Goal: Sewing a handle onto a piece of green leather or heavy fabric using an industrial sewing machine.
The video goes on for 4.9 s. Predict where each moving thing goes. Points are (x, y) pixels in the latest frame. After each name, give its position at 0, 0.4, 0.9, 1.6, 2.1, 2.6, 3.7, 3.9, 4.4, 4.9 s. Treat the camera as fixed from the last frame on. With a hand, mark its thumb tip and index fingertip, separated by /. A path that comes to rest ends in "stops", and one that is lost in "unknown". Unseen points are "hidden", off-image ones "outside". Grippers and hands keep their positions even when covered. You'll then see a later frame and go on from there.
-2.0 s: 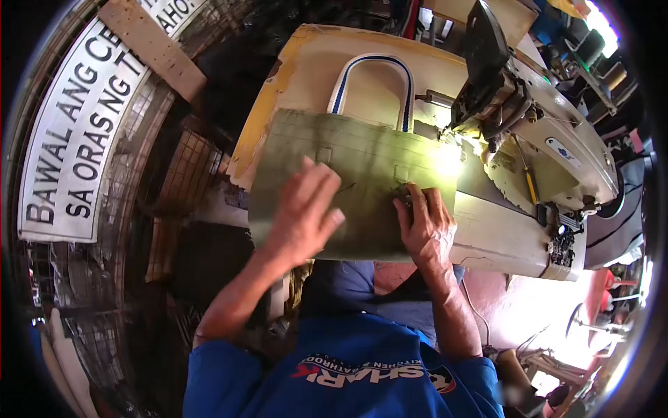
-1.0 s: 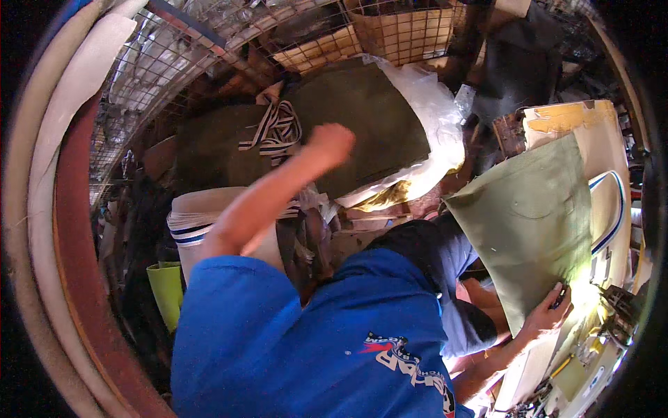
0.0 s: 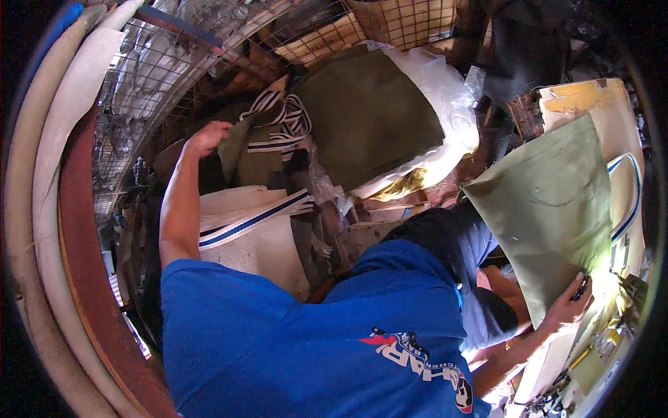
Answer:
green fabric bag panel with striped handle: (235, 152) (226, 148) (228, 148) (225, 146) (226, 145) (241, 136) (587, 263) (604, 274) (595, 256) (590, 248)
black thread snips: (580, 287) (580, 289) (581, 287) (580, 288) (579, 290) (577, 296) (562, 367) stops
left hand: (228, 137)/(234, 132) (216, 127)/(228, 110) (222, 128)/(225, 113) (221, 118)/(220, 116) (224, 120)/(222, 119) (246, 111)/(233, 118) (576, 158)/(591, 145) (574, 157)/(585, 144) (575, 131)/(578, 125) (571, 142)/(581, 147)
right hand: (583, 275)/(590, 275) (582, 276)/(590, 278) (583, 275)/(591, 276) (583, 276)/(591, 276) (582, 277)/(589, 277) (578, 284)/(585, 284) (580, 301)/(596, 298) (595, 252)/(615, 239) (597, 228)/(606, 213) (589, 201)/(591, 182)

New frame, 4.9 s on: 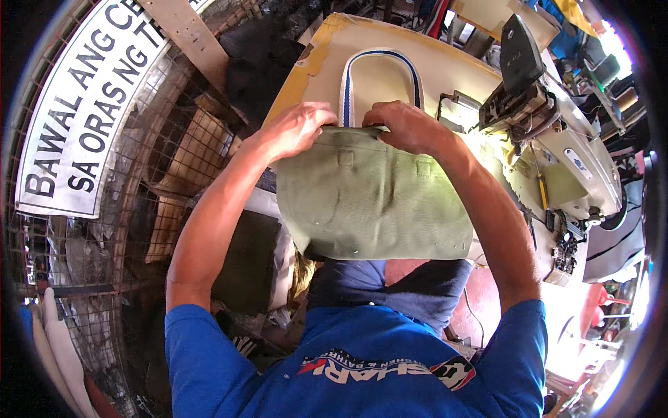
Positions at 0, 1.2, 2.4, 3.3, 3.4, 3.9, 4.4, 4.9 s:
green fabric bag panel with striped handle: (371, 196) (387, 204) (381, 201) (386, 211) (384, 207) (382, 207) outside hidden
left hand: (321, 134)/(333, 123) (398, 145)/(416, 141) (400, 141)/(420, 135) (392, 163)/(402, 149) (390, 143)/(392, 134) (343, 160)/(344, 146) unknown
right hand: (383, 140)/(369, 128) (460, 159)/(450, 148) (460, 153)/(441, 142) (452, 169)/(449, 159) (448, 159)/(446, 156) (446, 160)/(437, 152) unknown

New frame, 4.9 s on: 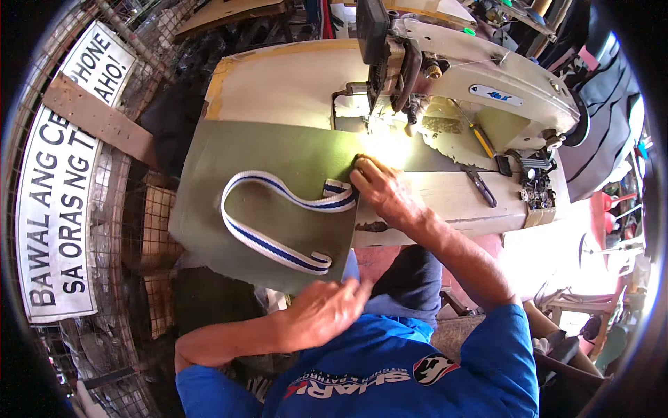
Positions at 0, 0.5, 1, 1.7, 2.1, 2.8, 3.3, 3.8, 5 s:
green fabric bag panel with striped handle: (266, 201) (270, 195) (277, 202) (285, 185) (286, 186) (287, 187) (287, 185) (289, 188) (306, 190)
left hand: (354, 301)/(365, 273) (350, 171)/(364, 153) (362, 180)/(372, 159) (362, 166)/(370, 149) (362, 164)/(371, 150) (360, 166)/(369, 146) (358, 166)/(368, 145) (358, 156)/(367, 140) (344, 125)/(349, 108)
right hand: (366, 191)/(361, 179) (386, 185)/(375, 164) (387, 156)/(380, 143) (401, 149)/(402, 140) (399, 150)/(401, 142) (395, 139)/(390, 129) (394, 140)/(390, 133) (395, 168)/(380, 149) (410, 263)/(406, 248)

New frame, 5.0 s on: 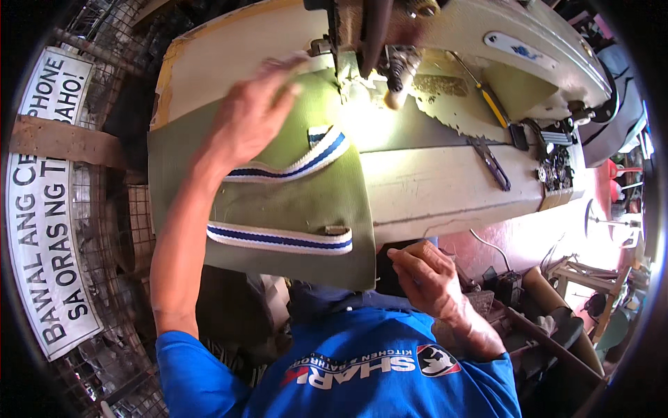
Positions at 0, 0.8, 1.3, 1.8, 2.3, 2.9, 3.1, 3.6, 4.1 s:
green fabric bag panel with striped handle: (266, 188) (241, 237) (202, 233) (196, 219) (194, 222) (193, 240) (203, 232) (227, 198) (221, 225)
left hand: (305, 99)/(311, 75) (301, 300)/(311, 294) (153, 178)/(157, 163) (137, 151)/(144, 149) (132, 142)/(136, 137) (133, 160)/(145, 150) (163, 163)/(151, 150) (208, 218)/(192, 206) (205, 218)/(191, 206)
right hand: (403, 261)/(397, 247) (369, 274)/(366, 256) (237, 167)/(204, 134) (165, 127)/(183, 96) (181, 125)/(175, 96) (175, 154)/(172, 127) (186, 148)/(183, 127) (332, 120)/(320, 107) (293, 148)/(289, 130)

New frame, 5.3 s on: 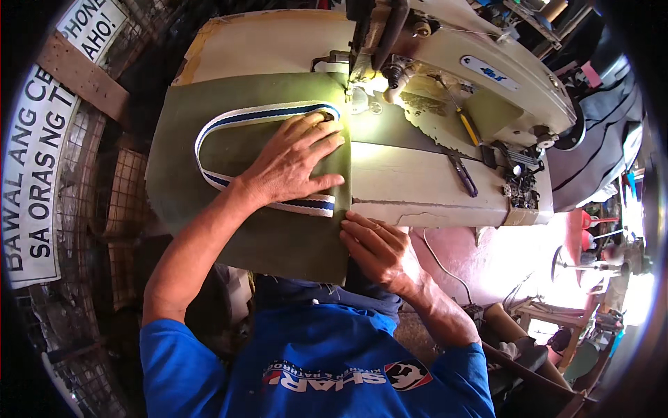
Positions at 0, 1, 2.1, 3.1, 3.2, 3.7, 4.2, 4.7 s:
green fabric bag panel with striped handle: (250, 172) (258, 149) (257, 127) (260, 106) (261, 103) (261, 102) (258, 102) (262, 85)
left hand: (341, 176)/(342, 138) (340, 151)/(345, 108) (342, 172)/(344, 140) (336, 148)/(347, 111) (337, 142)/(347, 107) (329, 164)/(346, 148) (337, 170)/(343, 139) (335, 147)/(345, 115)
right hand: (357, 256)/(349, 233) (361, 222)/(352, 198) (360, 225)/(352, 201) (360, 199)/(351, 172) (361, 195)/(351, 168) (375, 195)/(374, 173) (363, 202)/(357, 174) (359, 183)/(356, 150)

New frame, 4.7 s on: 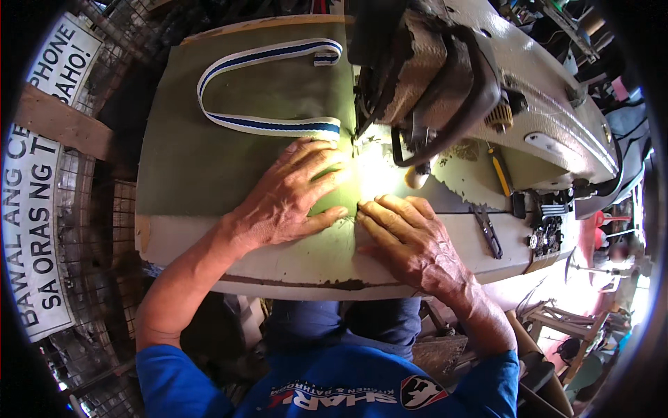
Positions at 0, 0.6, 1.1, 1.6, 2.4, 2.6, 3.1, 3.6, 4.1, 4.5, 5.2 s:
green fabric bag panel with striped handle: (248, 123) (254, 94) (245, 93) (235, 94) (256, 84) (246, 96) (224, 141) (224, 149) (227, 150) (233, 147) (233, 147)
black thread snips: (488, 232) (488, 232) (489, 234) (492, 235) (478, 229) (482, 224) (309, 267) (275, 273) (255, 262) (292, 271) (304, 235)
left hand: (341, 210)/(351, 171) (342, 164)/(342, 133) (344, 144)/(346, 113) (347, 55)/(354, 47) outside (239, 120)/(241, 104) (241, 246)/(240, 238) (250, 261)/(240, 260) (257, 268)/(249, 264) (257, 348)/(256, 335) (229, 262)/(226, 259)
right hand: (370, 252)/(366, 216) (393, 245)/(400, 206) (492, 238)/(498, 223) (494, 238)/(500, 223) (483, 236)/(487, 217) (485, 234)/(486, 218) (313, 270)/(318, 248) (287, 274)/(286, 260) (273, 271)/(265, 252) (295, 267)/(297, 240) (319, 240)/(298, 200)

